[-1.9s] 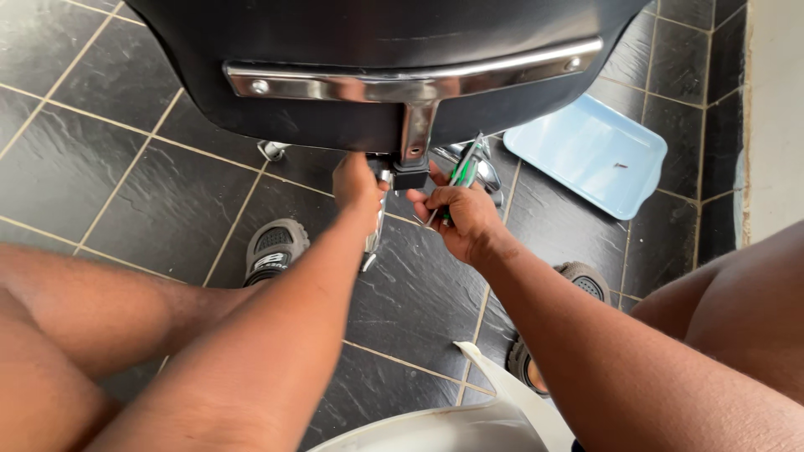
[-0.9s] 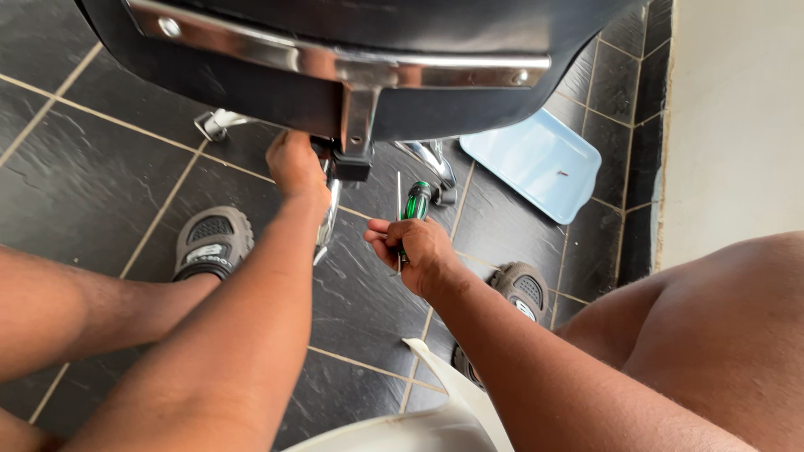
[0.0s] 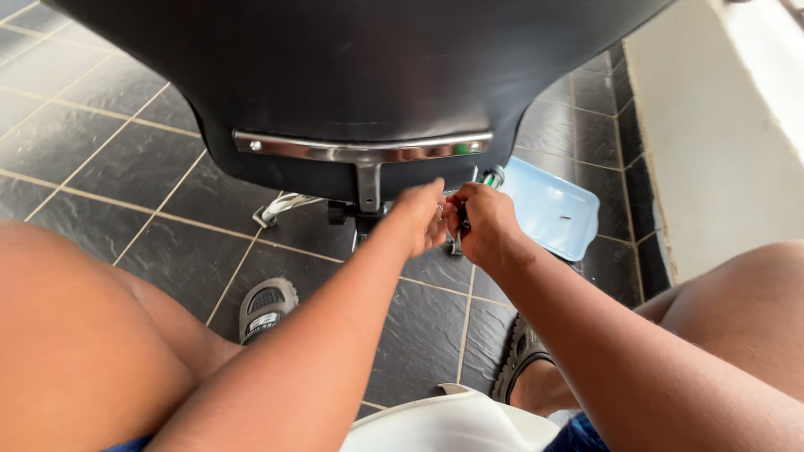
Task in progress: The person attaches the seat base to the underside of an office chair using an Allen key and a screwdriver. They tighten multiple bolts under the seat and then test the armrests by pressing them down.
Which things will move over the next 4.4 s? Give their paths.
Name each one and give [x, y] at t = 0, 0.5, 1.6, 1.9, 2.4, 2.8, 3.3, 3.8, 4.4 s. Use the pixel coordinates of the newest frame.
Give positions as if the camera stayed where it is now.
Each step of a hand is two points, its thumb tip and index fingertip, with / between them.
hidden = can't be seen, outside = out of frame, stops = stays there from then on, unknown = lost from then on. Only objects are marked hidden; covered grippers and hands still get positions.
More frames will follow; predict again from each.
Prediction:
silver Allen key: [452, 212] [502, 173] [506, 175] [512, 171] [519, 180] [524, 190] [532, 187] stops
green and black screwdriver: [481, 195] [526, 178] [535, 168] [538, 159] [576, 149] [590, 191] [540, 267] [526, 284] [497, 276]
left hand: [439, 185]/[447, 204] [484, 152]/[490, 147] [496, 151]/[492, 146] [504, 151]/[507, 161] [511, 161]/[522, 162] [511, 157]/[519, 158] [518, 157]/[524, 160] stops
right hand: [464, 193]/[458, 198] [509, 187]/[505, 192] [515, 186]/[516, 190] [519, 175]/[519, 181] [553, 150]/[554, 157] [589, 178]/[589, 193] [551, 255]/[522, 272] [551, 252]/[521, 274] [508, 267]/[483, 276]

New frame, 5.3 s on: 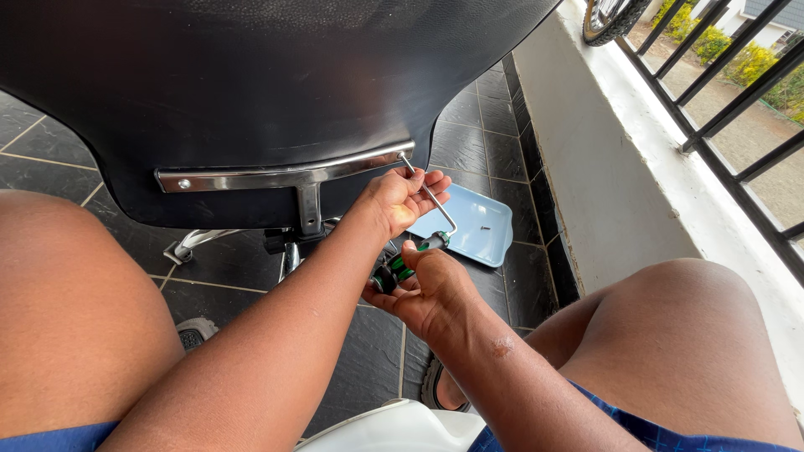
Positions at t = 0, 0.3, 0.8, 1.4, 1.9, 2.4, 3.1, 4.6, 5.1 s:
silver Allen key: [432, 196] [434, 194] [433, 195] [425, 185] [406, 171] [418, 206] [411, 210] [433, 192] [427, 192]
green and black screwdriver: [408, 261] [425, 249] [415, 248] [389, 256] [385, 217] [480, 219] [447, 244] [415, 242] [411, 245]
left hand: [419, 170]/[423, 170] [421, 170]/[424, 172] [420, 169]/[420, 170] [418, 170]/[429, 165] [400, 163]/[415, 159] [399, 175]/[413, 165] [393, 176]/[409, 172] [416, 162]/[416, 167] [420, 164]/[422, 176]
right hand: [414, 249]/[404, 263] [406, 233]/[423, 252] [363, 273]/[409, 237] [383, 276]/[398, 247] [368, 234]/[374, 219] [505, 178]/[502, 194] [485, 212]/[468, 239] [439, 227]/[396, 250] [377, 263]/[452, 224]

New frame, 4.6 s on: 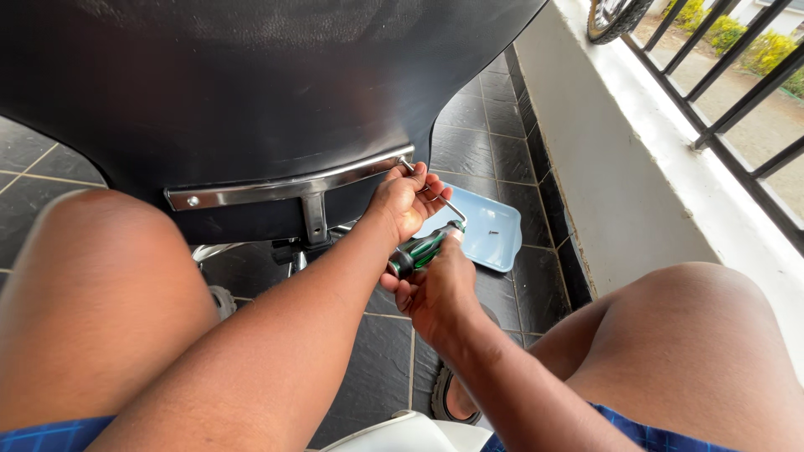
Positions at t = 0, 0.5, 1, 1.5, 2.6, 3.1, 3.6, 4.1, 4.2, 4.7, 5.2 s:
silver Allen key: [440, 196] [434, 197] [439, 204] [413, 181] [424, 209] [415, 220] [416, 215] [424, 214] [424, 213] [442, 198] [444, 190]
green and black screwdriver: [423, 249] [420, 252] [394, 266] [404, 225] [483, 231] [463, 243] [443, 254] [430, 267] [430, 267] [448, 244] [431, 249]
left hand: [422, 167]/[422, 171] [426, 168]/[428, 180] [422, 172]/[425, 178] [428, 178]/[429, 183] [412, 180]/[421, 187] [395, 179]/[412, 177] [396, 178]/[413, 172] [404, 172]/[419, 168] [403, 172]/[418, 168] [425, 165]/[433, 164] [427, 163]/[429, 157]
right hand: [448, 233]/[405, 257] [386, 272]/[461, 229] [392, 280]/[390, 248] [382, 239]/[386, 228] [504, 199]/[495, 207] [461, 192]/[461, 224] [448, 220]/[442, 240] [434, 229]/[422, 231] [433, 233]/[409, 234] [475, 225]/[444, 247] [481, 222]/[438, 236]

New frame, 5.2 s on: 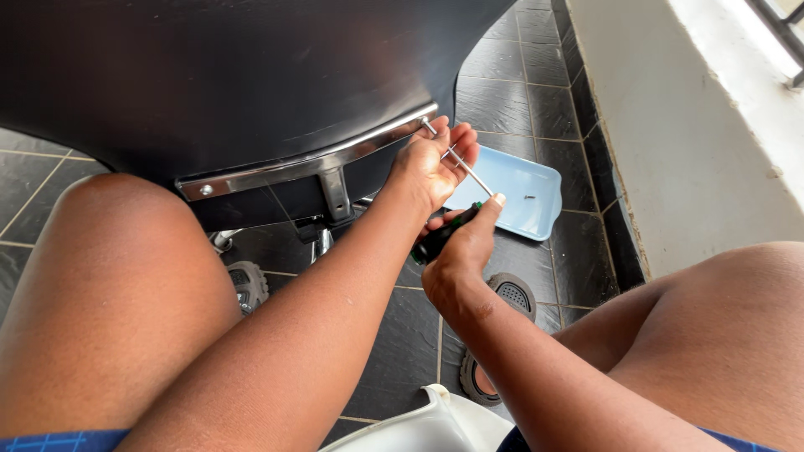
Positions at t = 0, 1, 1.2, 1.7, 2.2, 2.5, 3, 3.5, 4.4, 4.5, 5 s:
silver Allen key: [461, 162] [459, 166] [462, 166] [464, 170] [375, 215] [237, 188] [205, 193] [297, 187] [380, 207] [382, 208] [391, 208]
green and black screwdriver: [446, 234] [492, 218] [494, 215] [468, 242] [453, 218] [414, 198] [402, 189] [414, 189] [439, 193] stops
black office chair: [279, 100] [279, 100] [279, 100] [279, 100] [279, 100] [279, 100] [227, 52] [287, 80] [302, 85] stops
left hand: [440, 133]/[443, 125] [442, 137]/[452, 127] [445, 135]/[454, 129] [443, 137]/[453, 140] [379, 164]/[389, 184] [259, 158]/[245, 186] [242, 164]/[218, 191] [318, 158]/[316, 174] [385, 192]/[386, 174] [385, 190]/[384, 173] [381, 187]/[367, 161]
right hand: [503, 200]/[453, 218] [468, 219]/[483, 205] [472, 211]/[485, 206] [461, 228]/[466, 230] [444, 203]/[444, 206] [400, 182]/[402, 190] [386, 177]/[392, 181] [393, 179]/[398, 182] [418, 185]/[421, 185] stops

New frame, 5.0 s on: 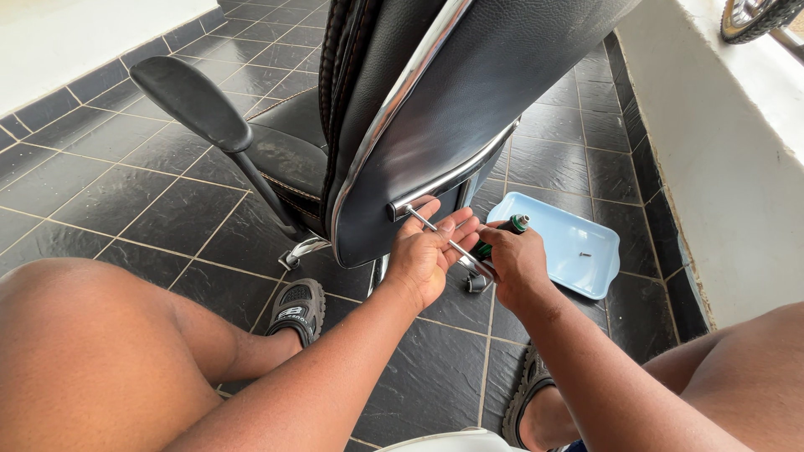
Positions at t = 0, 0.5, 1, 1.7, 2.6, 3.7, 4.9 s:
silver Allen key: [452, 242] [453, 241] [477, 233] [491, 230] [492, 233] [497, 216] [501, 205]
green and black screwdriver: [499, 237] [492, 245] [522, 268] [506, 310] [505, 304] [522, 286] [538, 272]
black office chair: [396, 138] [396, 138] [395, 144] [403, 156] [404, 158] [401, 153] [396, 151]
left hand: [448, 222]/[434, 200] [442, 213]/[432, 195] [463, 209]/[449, 196] [477, 204]/[478, 199] [477, 203]/[480, 199] [444, 184]/[459, 183] [440, 187]/[457, 181]
right hand: [482, 228]/[483, 228] [480, 230]/[479, 235] [510, 254]/[508, 261] [488, 299]/[498, 313] [488, 283]/[497, 305] [505, 266]/[516, 290] [557, 214]/[522, 254]

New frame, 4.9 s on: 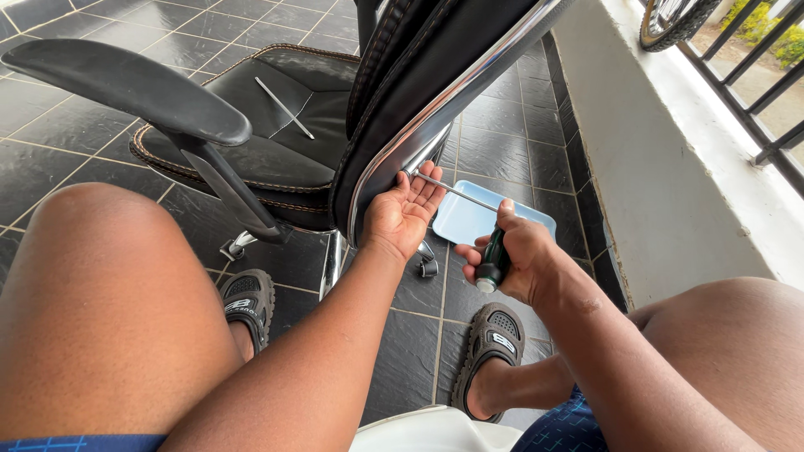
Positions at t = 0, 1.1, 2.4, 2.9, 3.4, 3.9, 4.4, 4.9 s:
silver Allen key: [459, 193] [463, 195] [459, 202] [459, 206] [459, 206] [460, 211] [465, 215] [457, 213]
green and black screwdriver: [494, 257] [500, 252] [525, 197] [528, 196] [527, 205] [527, 210] [534, 207] [533, 190]
left hand: [399, 173]/[416, 168] [402, 174]/[419, 168] [404, 170]/[420, 171] [404, 175]/[411, 179] [405, 174]/[424, 172] [442, 192]/[441, 182] [443, 192]/[431, 179] [429, 190]/[431, 183]
right hand: [512, 202]/[479, 240] [468, 254]/[489, 221] [524, 158]/[528, 163] [525, 161]/[517, 169] [532, 155]/[538, 168] [535, 155]/[539, 169] [534, 159]/[532, 171] [541, 137]/[539, 156]

